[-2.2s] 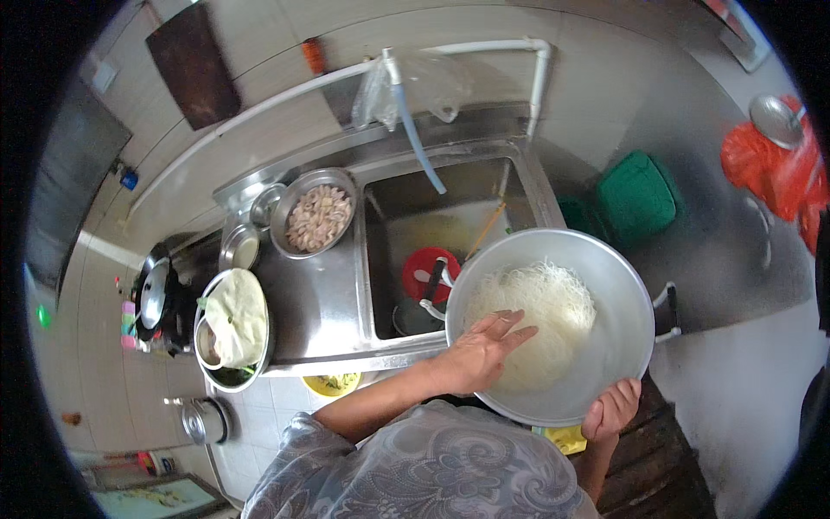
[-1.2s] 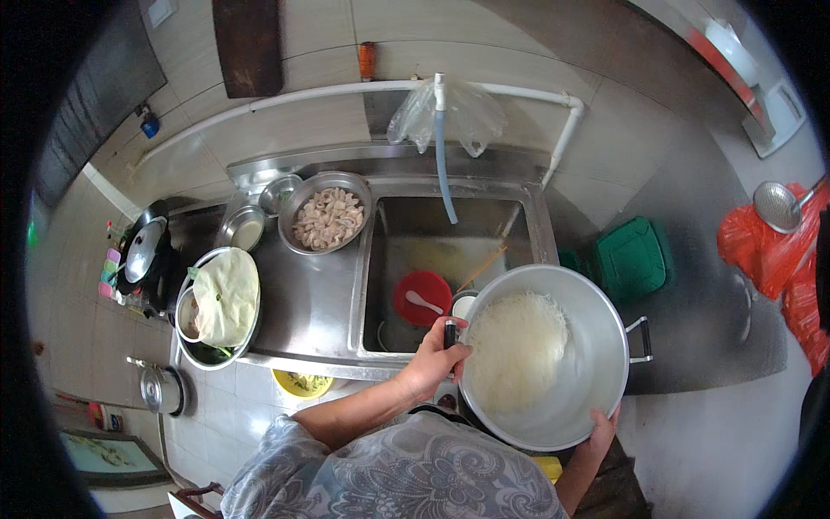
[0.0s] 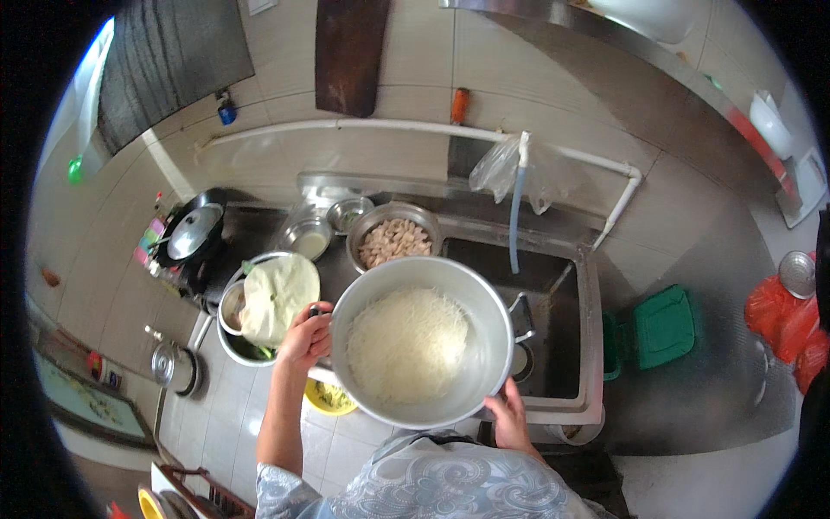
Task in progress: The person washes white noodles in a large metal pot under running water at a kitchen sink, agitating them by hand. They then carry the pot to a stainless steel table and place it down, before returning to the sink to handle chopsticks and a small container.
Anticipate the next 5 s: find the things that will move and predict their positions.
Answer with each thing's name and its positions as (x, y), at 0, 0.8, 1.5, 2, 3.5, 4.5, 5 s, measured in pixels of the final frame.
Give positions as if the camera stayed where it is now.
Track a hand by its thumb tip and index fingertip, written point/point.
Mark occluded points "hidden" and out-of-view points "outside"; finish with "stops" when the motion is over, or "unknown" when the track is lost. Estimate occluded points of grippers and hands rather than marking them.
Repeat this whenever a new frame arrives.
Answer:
blue tap hose: (514, 221) (513, 215) (504, 219) (501, 217) (500, 212) (495, 214) (489, 214)
left hand: (326, 316)/(327, 308) (336, 278)/(337, 270) (342, 280)/(345, 271) (431, 278)/(434, 260) (476, 274)/(473, 255) (480, 274)/(477, 255) (486, 270)/(482, 253)
right hand: (487, 399)/(495, 369) (500, 256)/(510, 252) (482, 262)/(479, 259) (472, 267)/(481, 259) (535, 138)/(532, 134) (543, 142)/(537, 135) (557, 270)/(543, 266)

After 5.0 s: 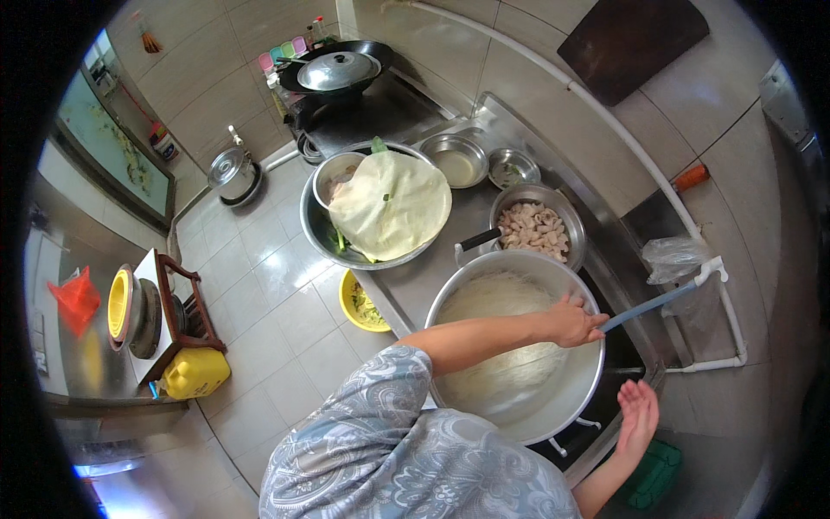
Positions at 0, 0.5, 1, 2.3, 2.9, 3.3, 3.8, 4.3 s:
right hand: (649, 396)/(642, 380) (576, 428)/(601, 410) (576, 426)/(600, 410) (583, 425)/(605, 411) (582, 424)/(604, 408) (578, 423)/(602, 409) (573, 424)/(599, 410) (581, 416)/(598, 398)

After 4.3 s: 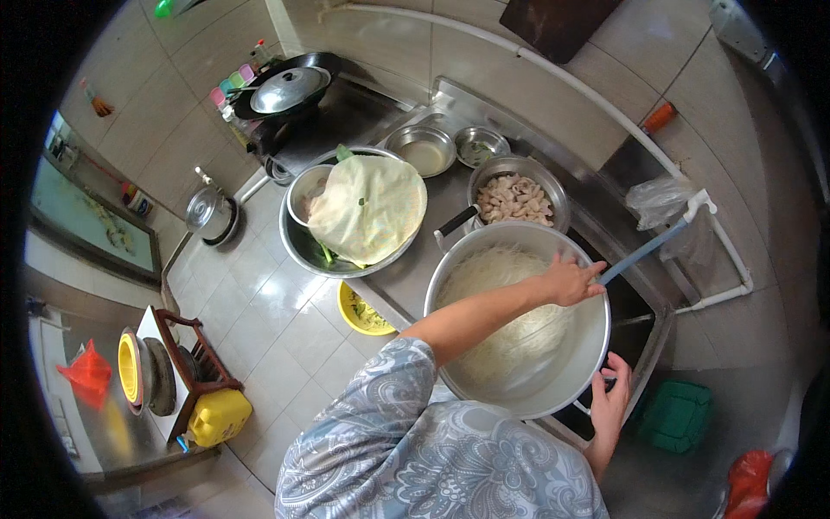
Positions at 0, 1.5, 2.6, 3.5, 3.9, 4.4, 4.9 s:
pale round leaf-like sheet: (367, 208) (367, 208) (366, 202) (350, 203) (368, 208) stops
left hand: (602, 292)/(600, 266) (360, 275)/(361, 266) (395, 219)/(392, 222) (388, 199)/(390, 201) (386, 203)/(389, 203) (454, 210)/(456, 203) (491, 238)/(498, 208)
right hand: (600, 374)/(613, 353) (625, 372)/(632, 361) (627, 375)/(633, 365) (624, 377)/(632, 371) stops

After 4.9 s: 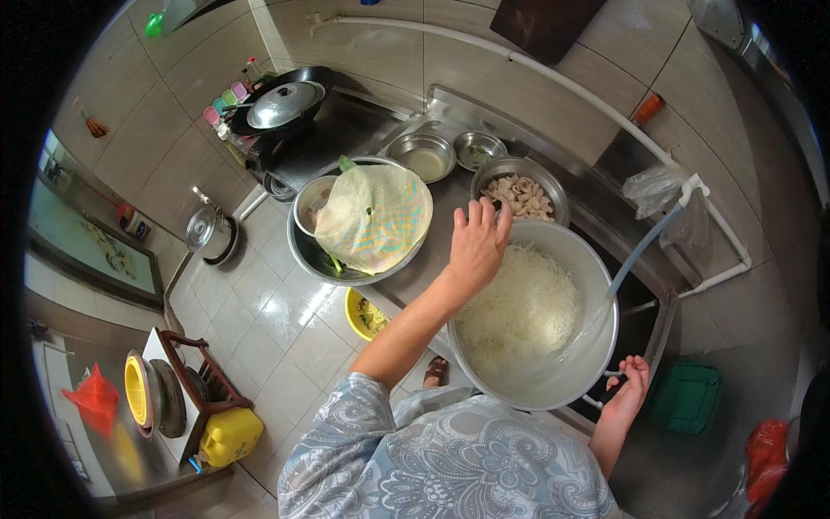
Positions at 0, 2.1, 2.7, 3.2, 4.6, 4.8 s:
left hand: (498, 238)/(502, 208) (539, 297)/(543, 290) (552, 298)/(565, 281) (612, 315)/(608, 300) (594, 305)/(603, 278) (597, 304)/(605, 279)
right hand: (630, 366)/(637, 358) (612, 357)/(611, 355) (606, 358)/(607, 353) (608, 357)/(610, 350) (614, 357)/(614, 355) (617, 356)/(615, 354)

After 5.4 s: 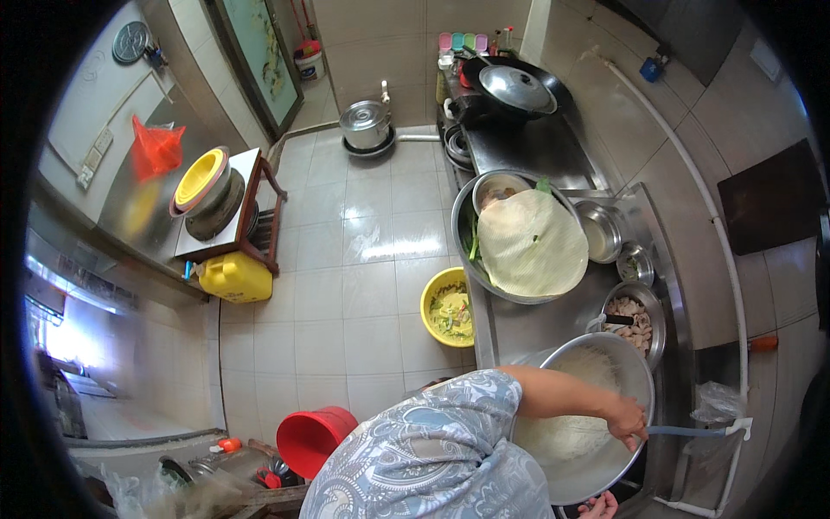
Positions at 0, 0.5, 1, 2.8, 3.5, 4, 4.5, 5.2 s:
left hand: (630, 453)/(643, 440) (630, 453)/(641, 440) (619, 445)/(638, 431) (615, 440)/(638, 427) (614, 435)/(637, 425) stops
right hand: (604, 497)/(606, 492) (603, 497)/(602, 493) (591, 493)/(594, 492) (722, 421)/(745, 426) (741, 419)/(740, 414) (744, 413)/(743, 410) stops

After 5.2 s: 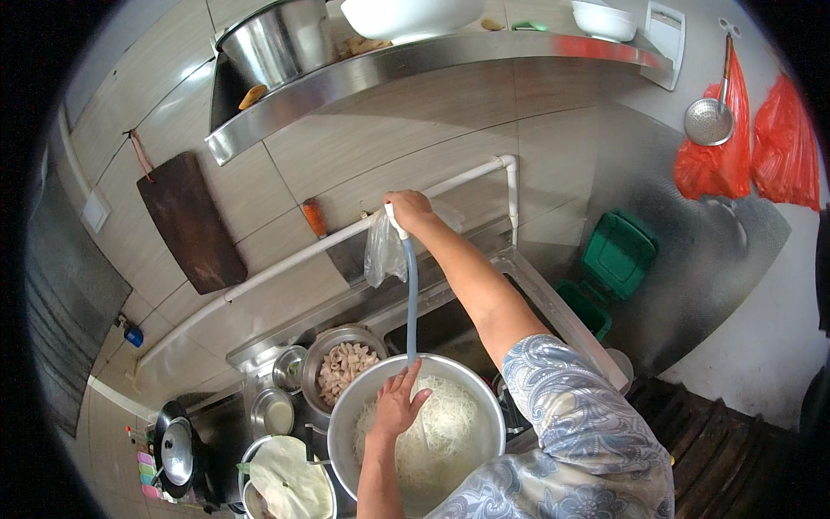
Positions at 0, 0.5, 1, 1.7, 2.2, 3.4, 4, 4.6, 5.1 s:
blue tap hose: (412, 300) (413, 300) (412, 304) (412, 297) (417, 286) (419, 296) (420, 294) (426, 267) (420, 276)
left hand: (429, 393)/(416, 363) (434, 392)/(418, 360) (435, 393)/(421, 360) (438, 392)/(422, 359) (438, 390)/(423, 360) (388, 382)/(377, 362) (395, 382)/(385, 361) (403, 361)/(398, 352) (436, 410)/(435, 399)
right hand: (391, 206)/(389, 203) (396, 204)/(391, 202) (403, 206)/(391, 198) (410, 317)/(410, 300) (408, 344)/(411, 327) (410, 345)/(415, 328) (411, 346)/(417, 328) (424, 319)/(427, 301) (418, 333)/(419, 317)

